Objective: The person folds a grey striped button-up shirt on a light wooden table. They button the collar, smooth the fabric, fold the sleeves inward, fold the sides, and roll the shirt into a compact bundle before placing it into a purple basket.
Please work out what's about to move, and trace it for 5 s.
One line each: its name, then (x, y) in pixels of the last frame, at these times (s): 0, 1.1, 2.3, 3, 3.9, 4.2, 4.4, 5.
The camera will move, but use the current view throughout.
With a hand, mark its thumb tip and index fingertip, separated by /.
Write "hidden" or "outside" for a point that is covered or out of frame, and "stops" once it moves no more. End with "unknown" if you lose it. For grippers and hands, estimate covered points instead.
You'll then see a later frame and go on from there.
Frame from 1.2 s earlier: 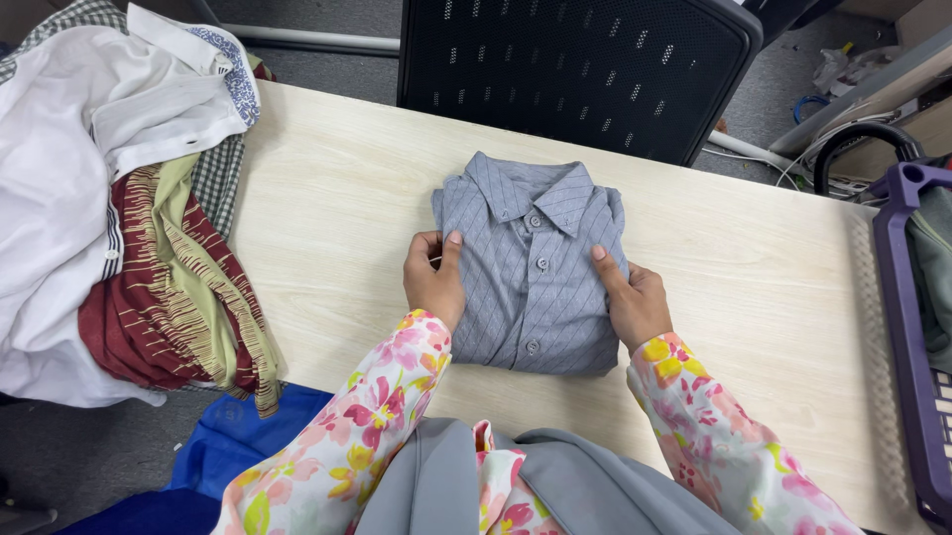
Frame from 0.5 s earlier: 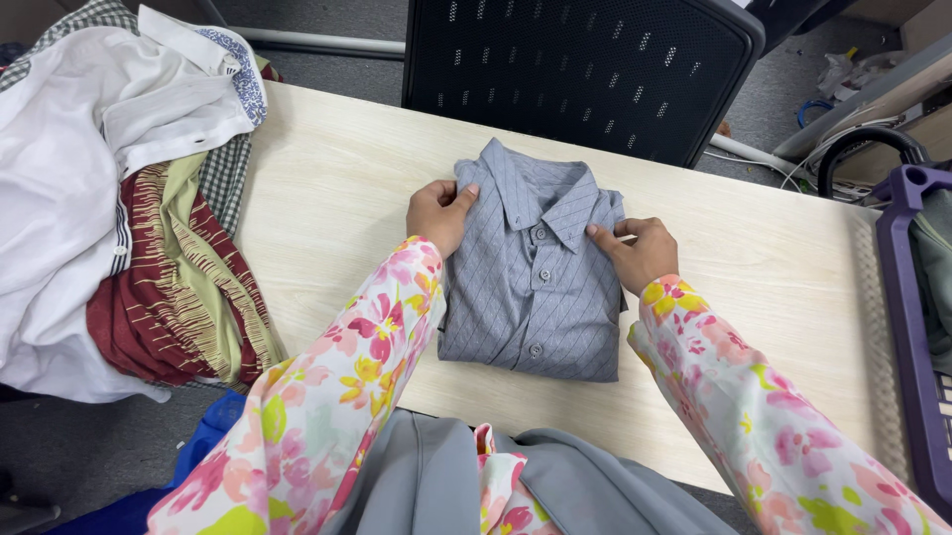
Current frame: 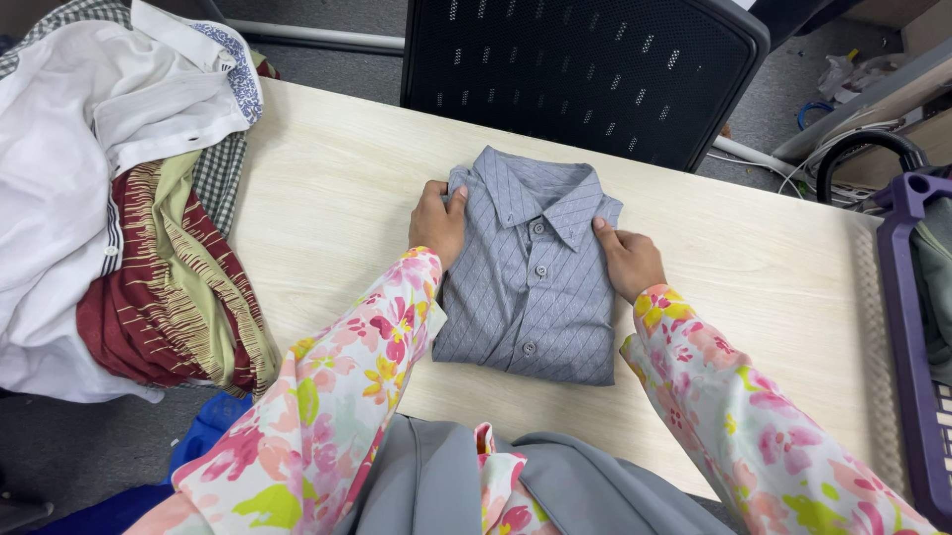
grey striped button-up shirt: (530, 273) (526, 265) (550, 253) (548, 247) (540, 259) stops
left hand: (463, 185)/(449, 188) (553, 222)/(534, 209) (494, 309)/(468, 316) (478, 309)/(466, 306) (496, 302)/(483, 304) (478, 298)/(465, 301) (444, 297)/(434, 296) (474, 317)/(459, 315)
right hand: (599, 221)/(603, 240) (496, 312)/(525, 284) (524, 363)/(556, 389) (547, 350)/(569, 378) (603, 260)/(627, 276) (596, 267)/(611, 290) (601, 263)/(613, 295) (603, 262)/(616, 292)

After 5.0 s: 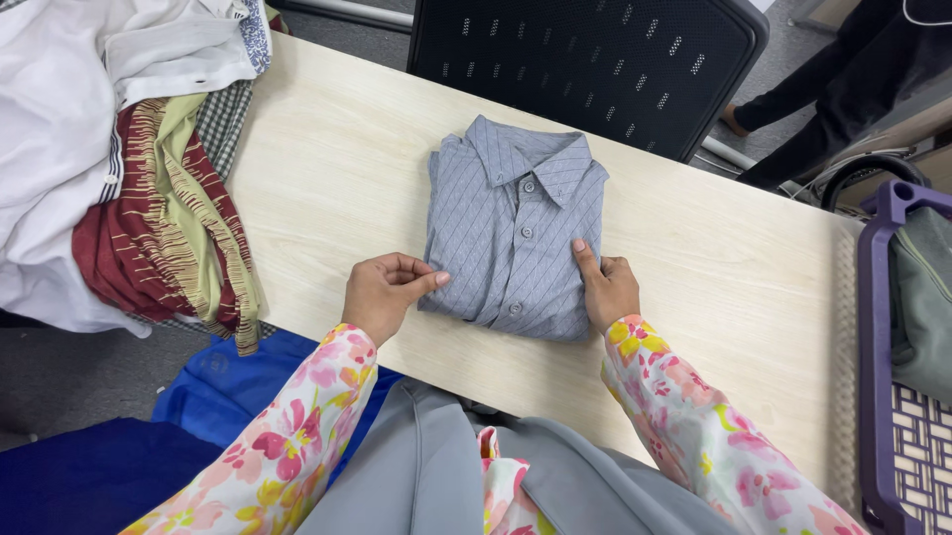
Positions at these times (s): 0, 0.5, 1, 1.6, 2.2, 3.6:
grey striped button-up shirt: (515, 233) (509, 226) (512, 229) (513, 225) (508, 226) outside
left hand: (444, 280)/(430, 278) (425, 258)/(427, 264) (423, 285)/(410, 275) (432, 305)/(425, 301) (410, 228)/(392, 224) outside/(924, 220)
right hand: (577, 244)/(589, 277) (572, 242)/(583, 270) (594, 239)/(600, 279) (598, 271)/(585, 312) (632, 228)/(624, 253) outside

